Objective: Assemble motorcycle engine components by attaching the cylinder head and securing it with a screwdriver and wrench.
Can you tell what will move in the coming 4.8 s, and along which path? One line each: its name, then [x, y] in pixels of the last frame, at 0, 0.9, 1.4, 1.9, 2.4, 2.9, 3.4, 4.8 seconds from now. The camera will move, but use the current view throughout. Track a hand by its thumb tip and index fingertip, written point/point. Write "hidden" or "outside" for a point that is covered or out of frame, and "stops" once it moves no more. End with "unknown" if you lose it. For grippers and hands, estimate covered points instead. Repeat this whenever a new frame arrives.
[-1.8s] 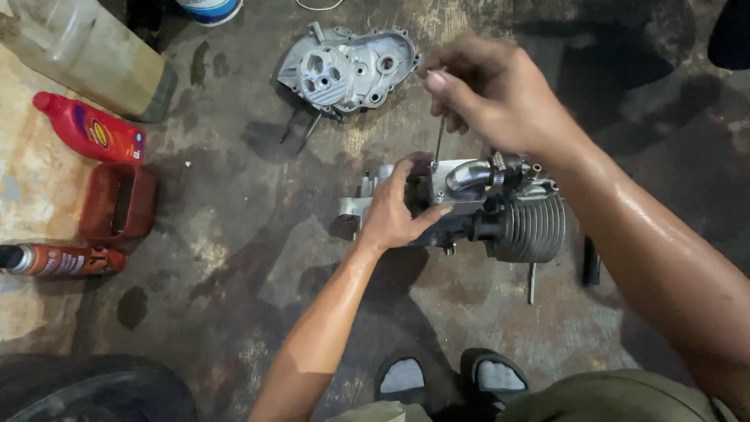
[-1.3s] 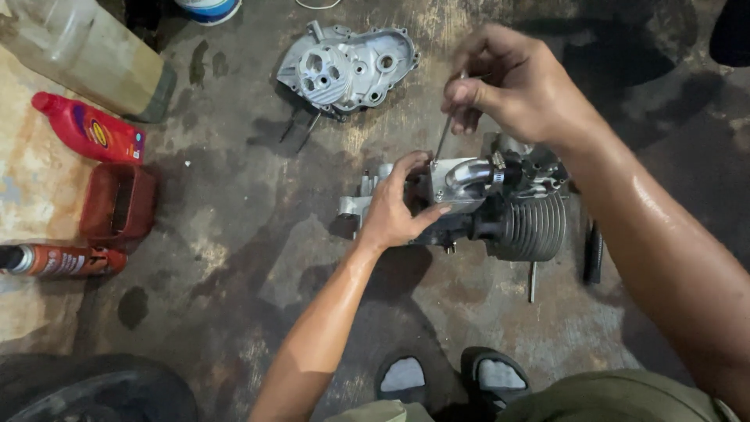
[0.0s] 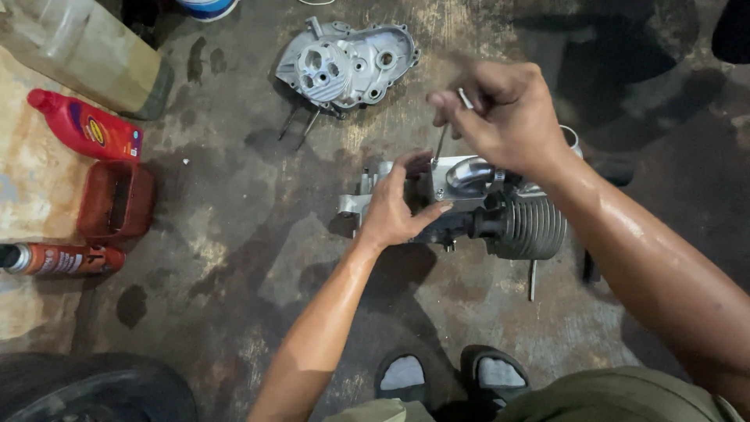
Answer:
right hand: [441, 105]/[459, 105] [445, 95]/[444, 69] [445, 119]/[456, 85] [450, 67]/[439, 66] [446, 86]/[461, 78] [458, 103]/[452, 92] [448, 91]/[434, 67] [476, 270]/[480, 274]

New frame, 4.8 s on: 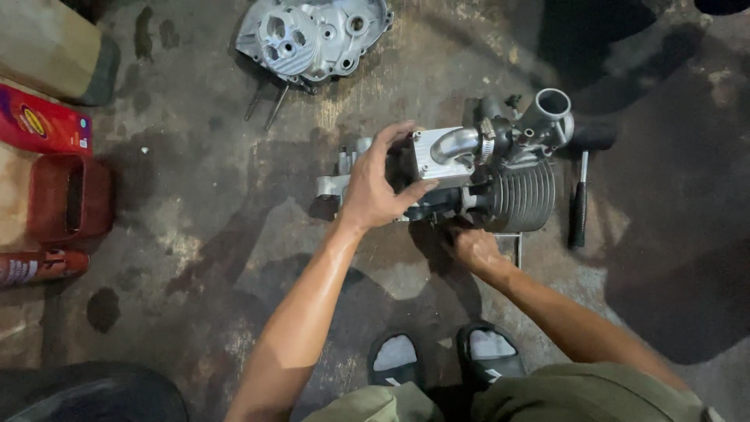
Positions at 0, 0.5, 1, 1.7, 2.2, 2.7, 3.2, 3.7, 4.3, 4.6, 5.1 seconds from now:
silver L-shaped hex key: hidden hidden [463, 253] [527, 192] hidden hidden hidden [567, 154] [549, 144] stops
small steel socket bolt: hidden hidden hidden [498, 173] [473, 168] [472, 170] [473, 168] [472, 168] [470, 169] stops
left hand: [436, 190]/[409, 125] [435, 193]/[406, 129] [438, 195]/[411, 130] [436, 193]/[412, 129] [437, 195]/[413, 130] [437, 192]/[413, 129] [437, 192]/[413, 128] [431, 192]/[411, 130] [434, 191]/[413, 130] [441, 188]/[453, 161] [464, 189]/[462, 172]
right hand: [459, 237]/[463, 241] [437, 262]/[448, 251] [439, 280]/[421, 263] [499, 182]/[496, 173] [485, 164]/[482, 160] [485, 162]/[482, 163] [489, 168]/[481, 161] [490, 162]/[486, 149] [493, 166]/[485, 160] [496, 163]/[485, 162] [492, 170]/[477, 165]

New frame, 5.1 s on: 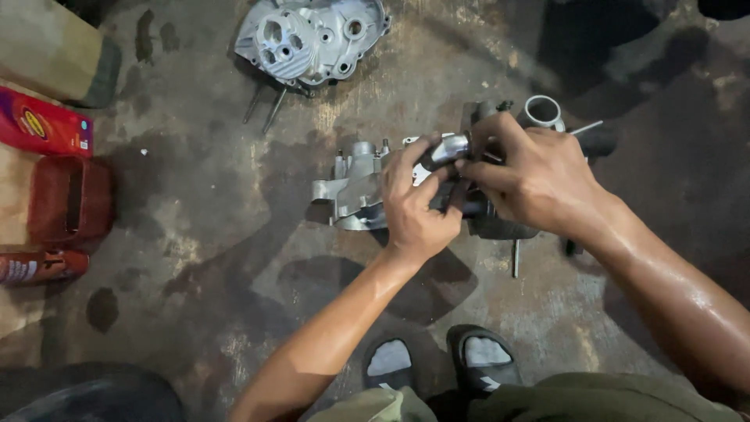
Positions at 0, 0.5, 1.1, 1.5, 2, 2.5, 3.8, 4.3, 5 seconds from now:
silver L-shaped hex key: [539, 143] [563, 85] [500, 111] [502, 113] [498, 139] [509, 116] [507, 119] [497, 111] [497, 118]
left hand: [456, 188]/[455, 172] [461, 180]/[455, 177] [462, 180]/[457, 177] [462, 181]/[458, 177] [463, 181]/[457, 174] [461, 189]/[451, 183] [456, 186]/[456, 130] stops
right hand: [484, 170]/[469, 165] [577, 75]/[568, 40] [512, 79]/[495, 66] [520, 76]/[505, 66] [494, 109]/[476, 78] [506, 98]/[509, 47] [496, 97]/[517, 88] [487, 124]/[497, 106] [519, 105]/[482, 59]

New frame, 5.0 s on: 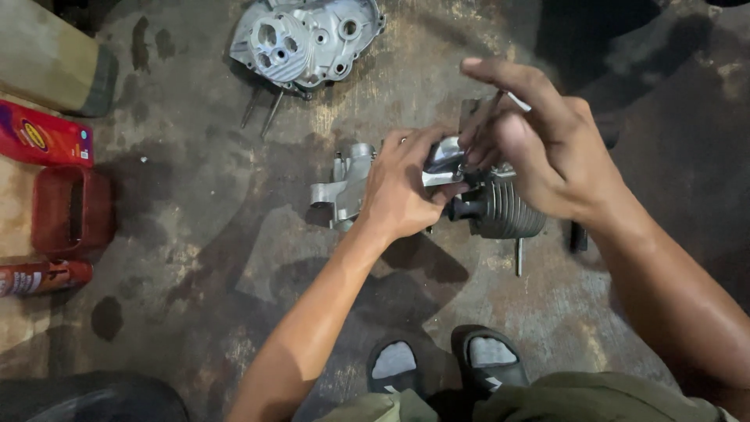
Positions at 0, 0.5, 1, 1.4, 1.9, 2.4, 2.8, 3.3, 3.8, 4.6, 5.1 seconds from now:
right hand: [509, 113]/[471, 67] [482, 97]/[475, 99] [478, 141]/[481, 130] [500, 118]/[509, 39] [504, 138]/[544, 89] [514, 100]/[502, 76] [500, 114]/[549, 118] [486, 85]/[466, 52] [494, 82]/[525, 100] [502, 94]/[513, 90] [484, 103]/[509, 26]

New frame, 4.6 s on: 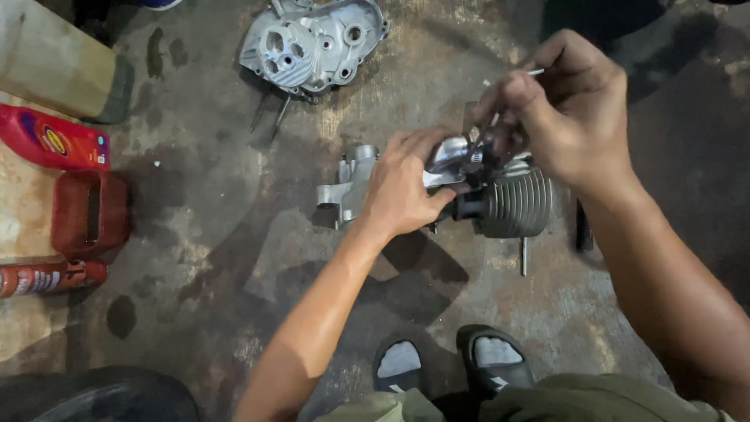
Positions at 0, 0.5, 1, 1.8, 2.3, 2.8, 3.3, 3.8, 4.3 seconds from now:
silver L-shaped hex key: [495, 118] [494, 125] [494, 127] [496, 125] [485, 120] [488, 127] [480, 120] [455, 276] [443, 238]
left hand: [447, 193]/[451, 136] [455, 190]/[452, 133] [456, 190]/[448, 134] [456, 189]/[450, 131] [451, 190]/[450, 129] [455, 189]/[447, 130] [458, 191]/[449, 133] [471, 189]/[454, 132] [473, 193]/[452, 134]
right hand: [503, 90]/[514, 87] [485, 99]/[509, 24] [482, 92]/[530, 124] [487, 102]/[520, 108] [468, 130]/[494, 104] [465, 137]/[482, 128] [467, 137]/[474, 132] [450, 279]/[454, 278] [436, 239]/[442, 235]

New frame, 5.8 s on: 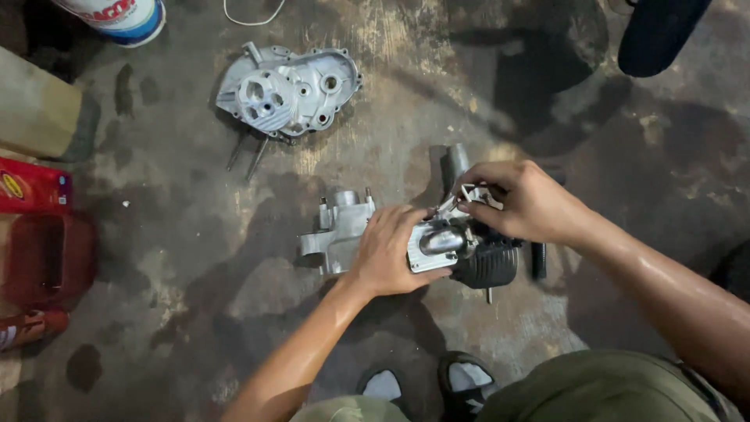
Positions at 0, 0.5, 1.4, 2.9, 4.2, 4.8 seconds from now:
silver L-shaped hex key: [455, 199] [461, 198] [582, 173] [497, 208] [473, 211] [479, 220]
small steel socket bolt: hidden [441, 206] [469, 188] [450, 232] hidden hidden
left hand: [449, 274]/[429, 213] [437, 218]/[436, 189] [460, 202]/[465, 191] [436, 242]/[444, 237] [426, 278]/[414, 221] [424, 275]/[410, 223]
right hand: [466, 213]/[458, 195] [472, 208]/[466, 189] [611, 163]/[553, 175] [477, 218]/[495, 232] [471, 211]/[479, 200] [485, 192]/[477, 185]

